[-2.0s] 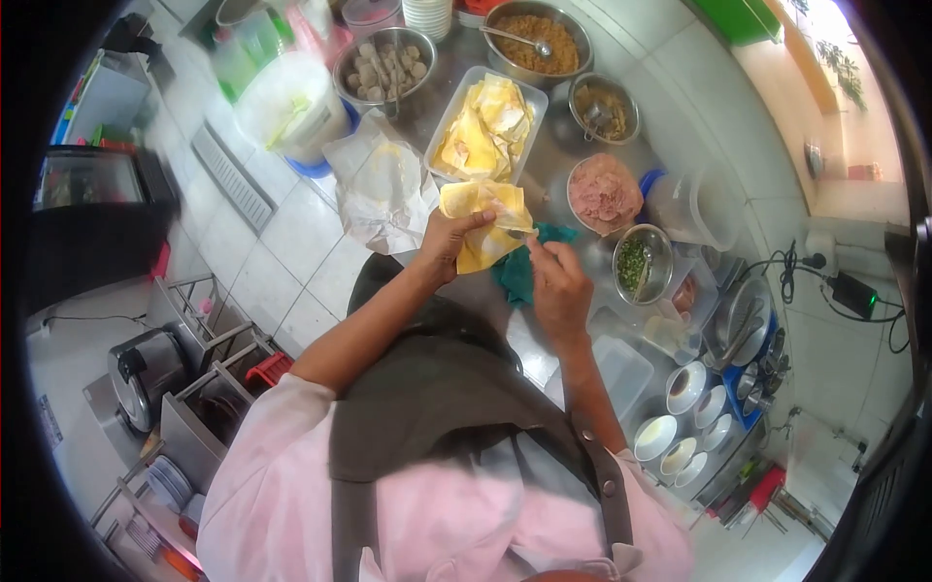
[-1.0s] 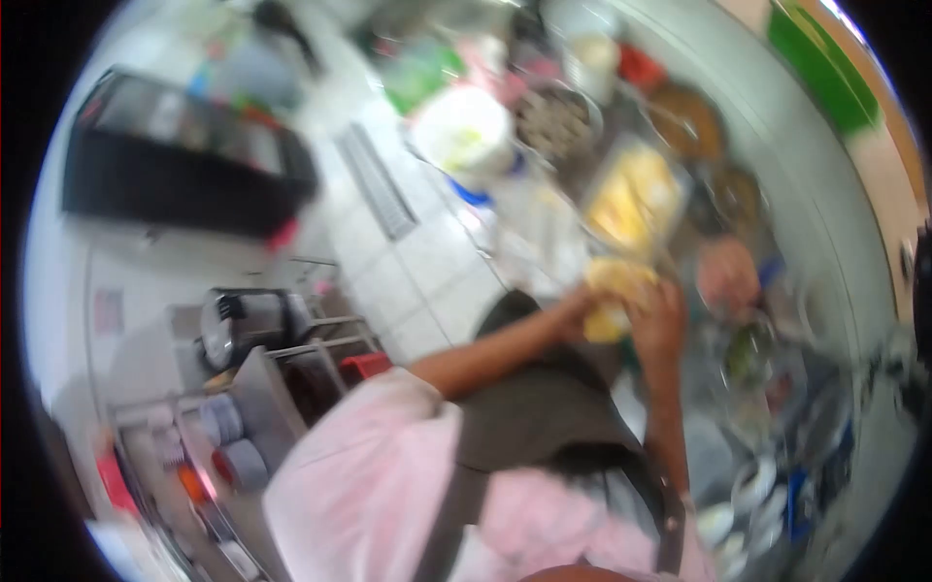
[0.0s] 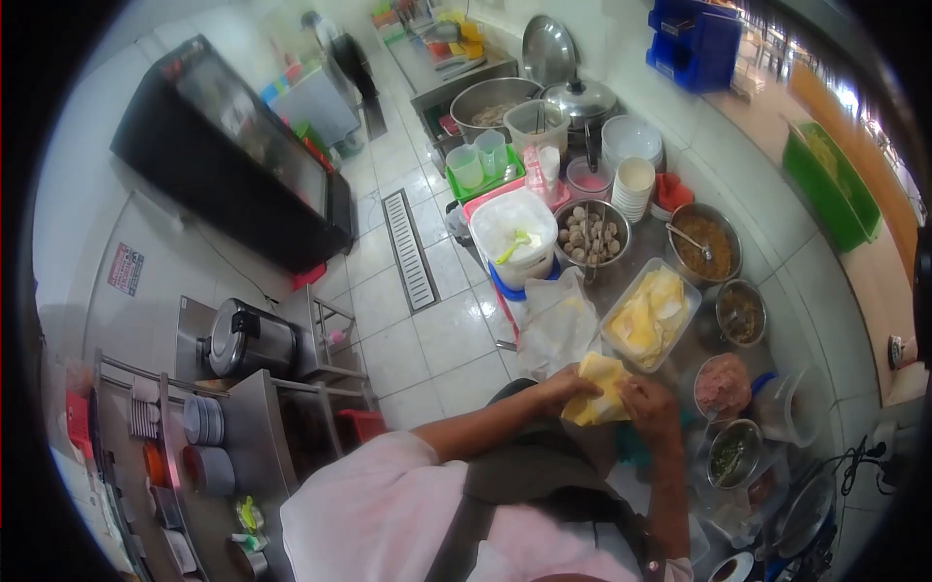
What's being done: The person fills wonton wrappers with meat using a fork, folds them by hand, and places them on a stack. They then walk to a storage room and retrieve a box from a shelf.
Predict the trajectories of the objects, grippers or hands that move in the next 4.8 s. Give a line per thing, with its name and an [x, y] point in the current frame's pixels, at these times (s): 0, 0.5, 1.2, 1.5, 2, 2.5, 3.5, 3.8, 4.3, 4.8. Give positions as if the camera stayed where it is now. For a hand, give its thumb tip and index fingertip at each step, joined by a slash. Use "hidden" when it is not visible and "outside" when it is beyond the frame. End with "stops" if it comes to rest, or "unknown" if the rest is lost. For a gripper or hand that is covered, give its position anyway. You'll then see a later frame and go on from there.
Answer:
metal fork: [702, 434] [702, 434] [702, 434] [702, 434] [709, 419] [717, 430] [668, 408] [676, 407] [667, 406] [701, 409]
stack of yellow wonton wrappers: [597, 393] [604, 397] [623, 400] [626, 403] [633, 393] [635, 391] [642, 396] [644, 396] stops
left hand: [600, 390]/[611, 377] [607, 395]/[620, 379] [622, 397]/[636, 383] [623, 399]/[637, 385] [625, 386]/[641, 378] [629, 384]/[643, 379] [639, 388]/[649, 380] [640, 387]/[650, 379] [662, 396]/[667, 379] [654, 386]/[657, 373]
right hand: [624, 397]/[628, 391] [631, 406]/[634, 394] [672, 395]/[662, 391] [669, 391]/[659, 392] [700, 432]/[717, 429] [719, 446]/[722, 441] [685, 438]/[683, 421] [690, 431]/[685, 419] [677, 436]/[680, 421] [707, 431]/[705, 418]

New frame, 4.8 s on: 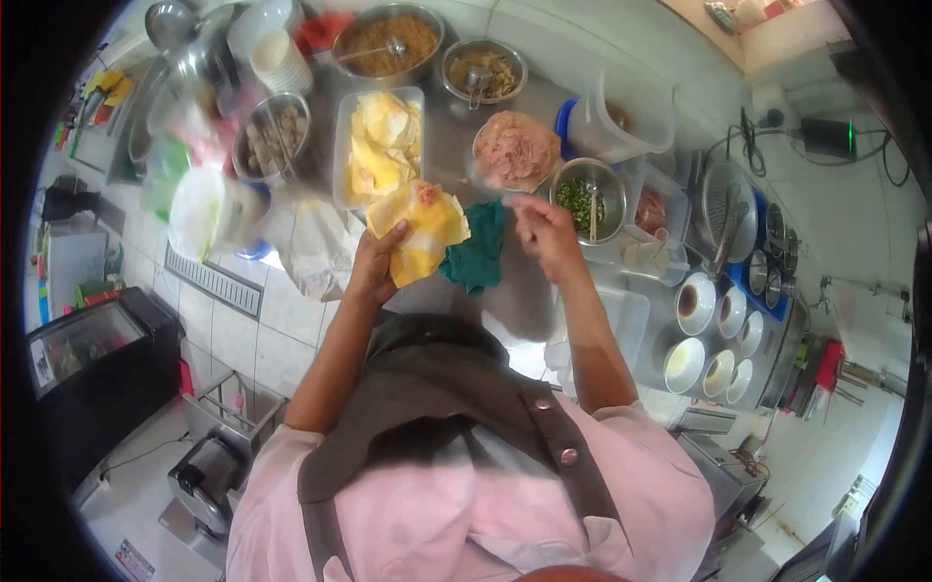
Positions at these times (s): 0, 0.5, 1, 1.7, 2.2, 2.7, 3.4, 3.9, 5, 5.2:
metal fork: [498, 194] [534, 171] [527, 178] [531, 201] stops
stack of yellow wonton wrappers: [419, 231] [411, 232] [416, 233] [417, 249] [400, 245] [381, 268] [322, 285] [329, 278] [367, 272] [374, 266]
meat-filled yellow wonton: hidden hidden hidden [426, 231] [405, 227] [374, 235] [320, 203] [332, 179] hidden hidden
left hand: [408, 222]/[410, 202] [391, 224]/[402, 203] [400, 226]/[414, 202] [408, 244]/[417, 217] [391, 233]/[407, 215] [368, 249]/[387, 233] [305, 283]/[320, 259] [317, 282]/[331, 253] [355, 269]/[361, 247] [362, 265]/[371, 242]
right hand: [520, 213]/[507, 200] [543, 219]/[541, 185] [527, 214]/[531, 187] [448, 229]/[449, 215] [426, 251]/[418, 220] [395, 246]/[404, 234] [315, 186]/[314, 163] [344, 286]/[337, 252] [382, 262]/[380, 242] [374, 261]/[377, 235]

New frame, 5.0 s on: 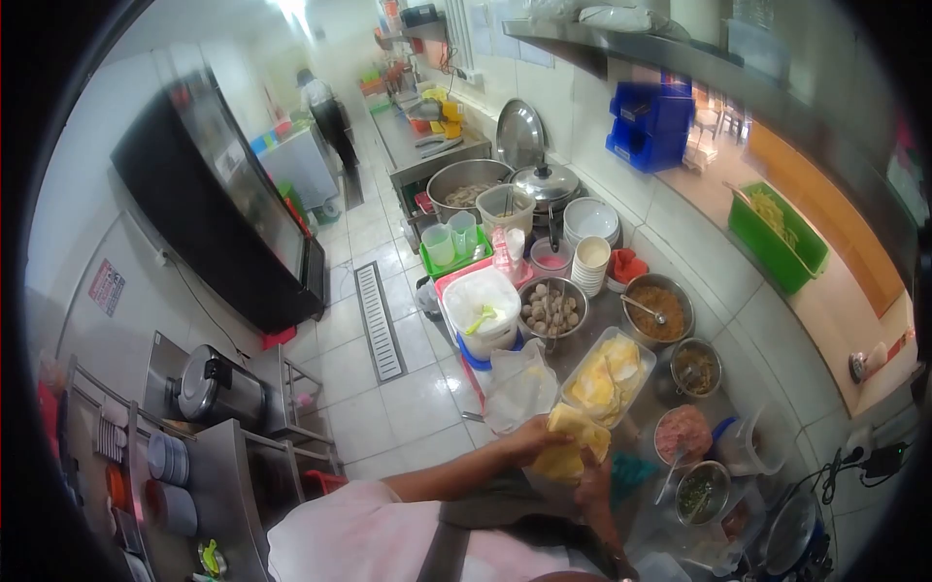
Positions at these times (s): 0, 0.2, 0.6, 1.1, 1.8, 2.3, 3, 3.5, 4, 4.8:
stack of yellow wonton wrappers: [571, 444] [579, 444] [579, 428] [566, 425] [555, 431] [557, 438] [553, 425] [560, 426] [564, 430] [566, 432]
left hand: [571, 436]/[580, 428] [571, 438]/[582, 430] [554, 395]/[591, 405] [544, 393]/[581, 402] [542, 398]/[575, 405] [544, 416]/[577, 424] [533, 395]/[559, 400] [543, 397]/[567, 403] [546, 400]/[572, 407] [553, 411]/[573, 413]
right hand: [587, 445]/[587, 434] [590, 441]/[597, 429] [593, 423]/[599, 409] [617, 451]/[624, 405] [548, 413]/[529, 359] [495, 441]/[458, 395] [650, 483]/[661, 473] [662, 481]/[679, 468] [672, 490]/[675, 482] [668, 473]/[667, 468]

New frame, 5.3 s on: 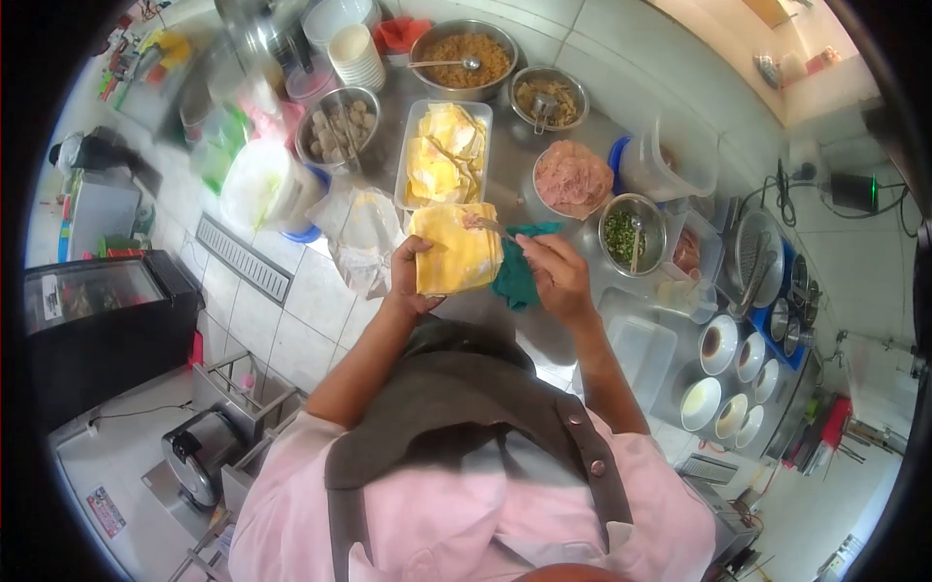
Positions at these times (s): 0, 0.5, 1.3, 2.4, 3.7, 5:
metal fork: [498, 228] [503, 217] [504, 195] [501, 227] [577, 222] [569, 217]
stack of yellow wonton wrappers: [456, 247] [466, 256] [461, 259] [450, 246] [442, 245] [409, 262]
left hand: [426, 244]/[458, 222] [441, 261]/[468, 252] [437, 261]/[464, 252] [425, 252]/[456, 226] [441, 240]/[445, 223] [393, 284]/[417, 257]
right hand: [534, 254]/[523, 239] [505, 246]/[508, 233] [493, 243]/[509, 225] [533, 249]/[525, 238] [576, 249]/[578, 224] [547, 250]/[557, 233]

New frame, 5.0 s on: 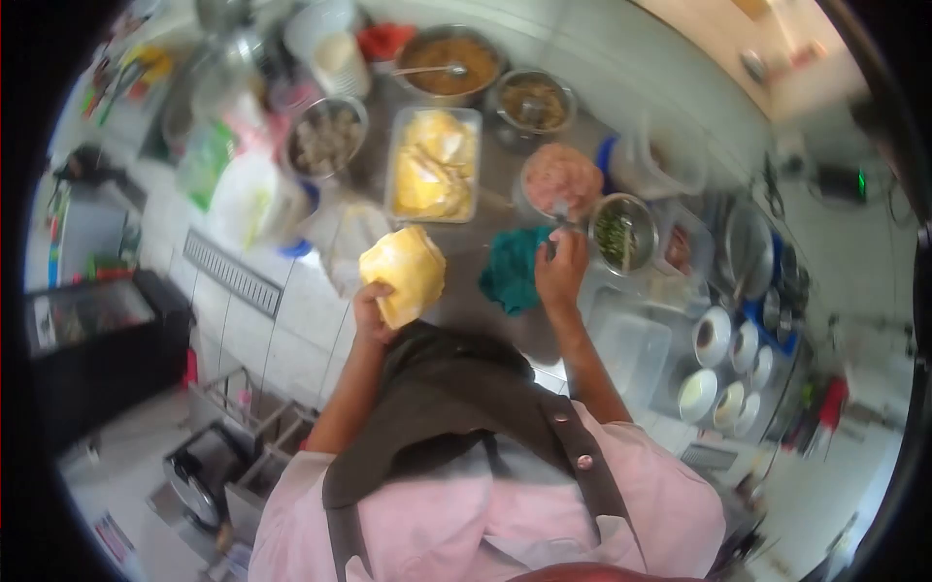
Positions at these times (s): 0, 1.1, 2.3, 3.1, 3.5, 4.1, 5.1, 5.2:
metal fork: [561, 221] [553, 222] [554, 234] [549, 221] [527, 229] [525, 229] [590, 238] [593, 240]
stack of yellow wonton wrappers: [403, 274] [434, 260] [448, 249] [443, 256] [455, 252] [452, 248] stops
left hand: [389, 297]/[411, 268] [417, 271]/[435, 243] [423, 257]/[449, 229] [421, 262]/[441, 235] [432, 258]/[456, 236] [428, 260]/[456, 228] [418, 262]/[444, 232] [428, 263]/[453, 232]
right hand: [540, 255]/[550, 238] [566, 239]/[563, 235] [569, 263]/[558, 241] [563, 241]/[557, 233] [552, 255]/[547, 237] [553, 257]/[543, 236] [597, 268]/[598, 251] [602, 270]/[603, 255]

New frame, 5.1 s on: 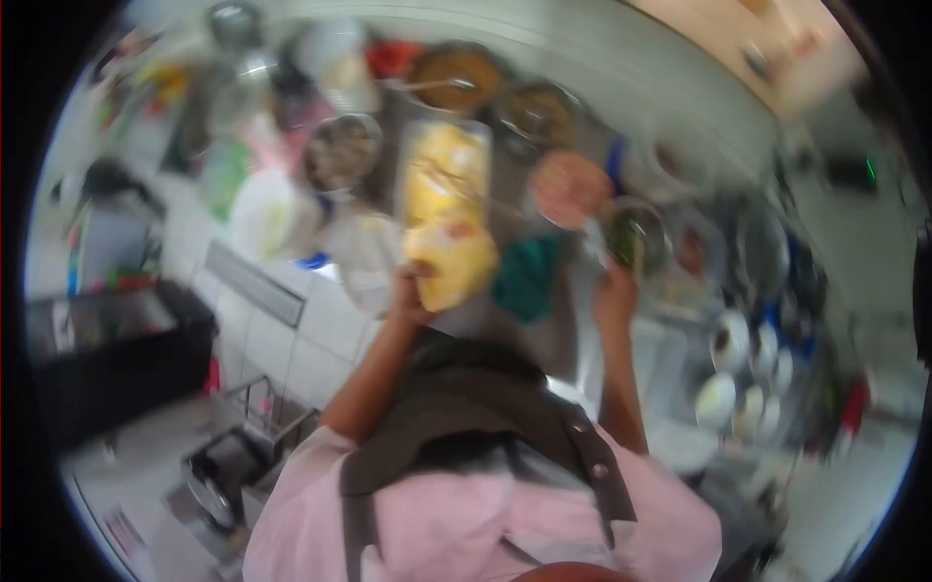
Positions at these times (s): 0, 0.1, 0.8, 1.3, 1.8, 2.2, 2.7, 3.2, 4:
metal fork: [597, 243] [600, 245] [507, 242] [498, 253] [588, 230] [573, 236] [573, 236] [576, 232] [581, 262]
stack of yellow wonton wrappers: [450, 262] [455, 261] [467, 256] [469, 259] [453, 256] [458, 267] [409, 283] [429, 271] [417, 278]
meat-filled yellow wonton: hidden hidden [472, 240] [465, 234] [445, 233] [455, 242] [414, 216] [444, 196] [444, 196]
left hand: [426, 271]/[452, 242] [436, 271]/[460, 241] [450, 265]/[473, 242] [470, 244]/[471, 225] [454, 244]/[452, 229] [459, 265]/[463, 240] [376, 272]/[399, 257] [417, 278]/[428, 254] [406, 286]/[415, 262]
right hand: [606, 272]/[606, 256] [610, 274]/[611, 260] [541, 270]/[532, 251] [527, 275]/[514, 259] [598, 255]/[594, 241] [500, 249]/[505, 229] [422, 211]/[426, 189] [581, 251]/[592, 240] [570, 182]/[567, 175]

